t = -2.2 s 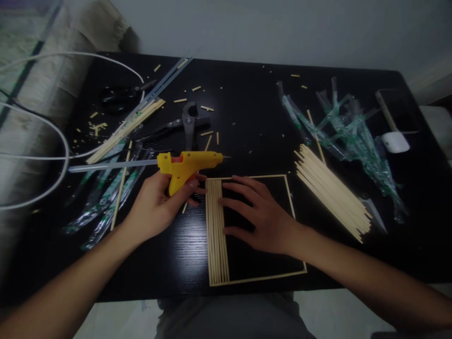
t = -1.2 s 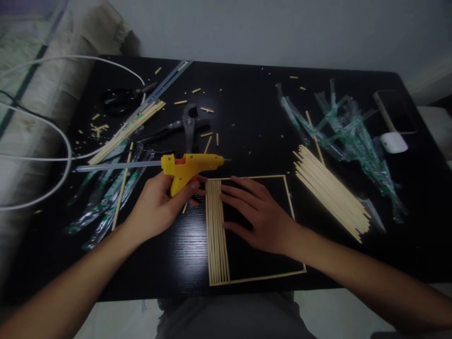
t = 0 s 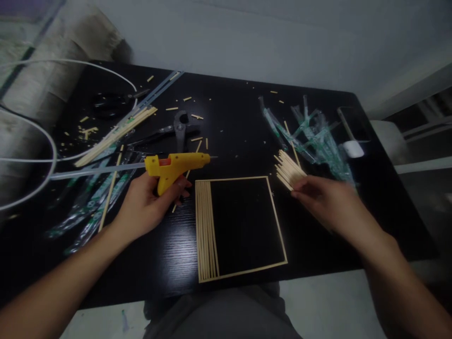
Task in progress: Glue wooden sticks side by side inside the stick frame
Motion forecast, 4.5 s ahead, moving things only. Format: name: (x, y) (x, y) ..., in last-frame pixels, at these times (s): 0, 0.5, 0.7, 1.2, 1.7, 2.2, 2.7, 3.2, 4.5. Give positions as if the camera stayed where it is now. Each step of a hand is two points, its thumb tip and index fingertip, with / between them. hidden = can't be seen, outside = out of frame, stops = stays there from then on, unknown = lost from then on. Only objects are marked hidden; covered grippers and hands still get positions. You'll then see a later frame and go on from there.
yellow hot glue gun: (174, 167) (172, 165) (171, 164) (170, 164) (159, 157) (146, 150) (151, 151) (153, 152) (157, 153)
thin wooden stick: hidden (308, 183) (384, 142) (360, 154) (255, 167) (254, 202) (224, 235) (221, 225) (223, 224)
left hand: (187, 179)/(184, 183) (186, 177)/(183, 181) (185, 177)/(182, 182) (183, 177)/(180, 181) (188, 175)/(184, 186) (182, 166)/(180, 181) (182, 168)/(178, 182) (182, 169)/(178, 182) (184, 171)/(178, 184)
right hand: (293, 190)/(295, 193) (303, 184)/(303, 184) (363, 147)/(366, 139) (362, 150)/(354, 150) (281, 153)/(267, 157) (259, 206)/(245, 205) (228, 249)/(211, 243) (227, 243)/(211, 241) (220, 222)/(210, 210)

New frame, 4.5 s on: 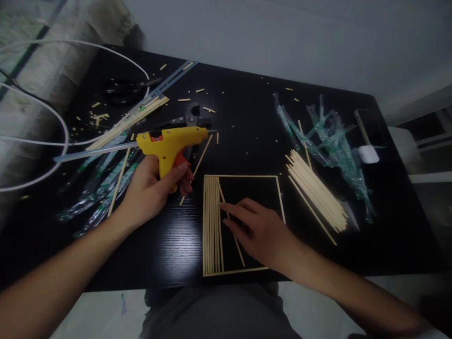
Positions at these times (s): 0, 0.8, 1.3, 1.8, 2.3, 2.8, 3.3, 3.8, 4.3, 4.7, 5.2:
yellow hot glue gun: (170, 143) (171, 144) (173, 147) (175, 150) (175, 149) (175, 149) (175, 148) (180, 155) (185, 159) (184, 160) (182, 169)
thin wooden stick: (230, 220) (226, 223) (221, 223) stops
left hand: (197, 163)/(188, 177) (197, 165)/(190, 177) (197, 165)/(189, 178) (190, 168)/(184, 178) (191, 169)/(186, 177) (190, 170)/(184, 175) (191, 169)/(184, 174) (192, 174)/(182, 177) (196, 176)/(187, 185) (192, 176)/(184, 177) (184, 182)/(182, 182)
right hand: (227, 218)/(217, 206) (227, 218)/(218, 211) (223, 229)/(219, 217) (220, 231)/(217, 221) (223, 235)/(220, 234) (220, 240)/(223, 237) (220, 240)/(223, 241) (222, 239)/(222, 241) (221, 237)/(214, 213) stops

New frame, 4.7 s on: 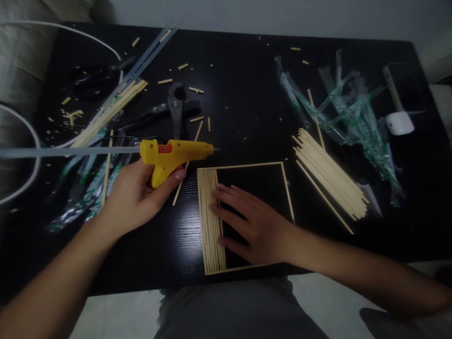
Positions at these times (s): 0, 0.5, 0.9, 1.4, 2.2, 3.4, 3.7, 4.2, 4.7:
yellow hot glue gun: (171, 154) (169, 166) (173, 166) (170, 166) (175, 168) (183, 159) (186, 160) (189, 160) (168, 161)
left hand: (182, 172)/(175, 174) (172, 181)/(171, 180) (178, 181)/(171, 187) (175, 181)/(173, 180) (178, 184)/(172, 187) (197, 178)/(188, 172) (200, 180)/(190, 174) (200, 181)/(189, 176) (175, 173)/(168, 179)

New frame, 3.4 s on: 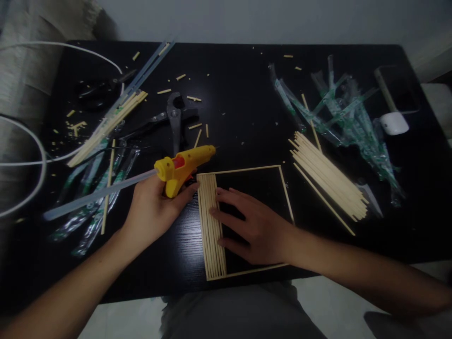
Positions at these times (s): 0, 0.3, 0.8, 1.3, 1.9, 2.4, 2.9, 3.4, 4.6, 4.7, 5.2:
yellow hot glue gun: (182, 166) (186, 166) (188, 166) (168, 168) (173, 183) (174, 184) (171, 182) (173, 177) (162, 169) (160, 167) (149, 161)
left hand: (197, 184)/(188, 177) (200, 186)/(190, 180) (199, 186)/(189, 182) (174, 179)/(168, 185) (176, 197)/(158, 187) (174, 196)/(173, 202) (174, 196)/(173, 198) (177, 191)/(178, 188) (168, 183)/(157, 193) (169, 183)/(155, 195) (162, 176)/(148, 194)

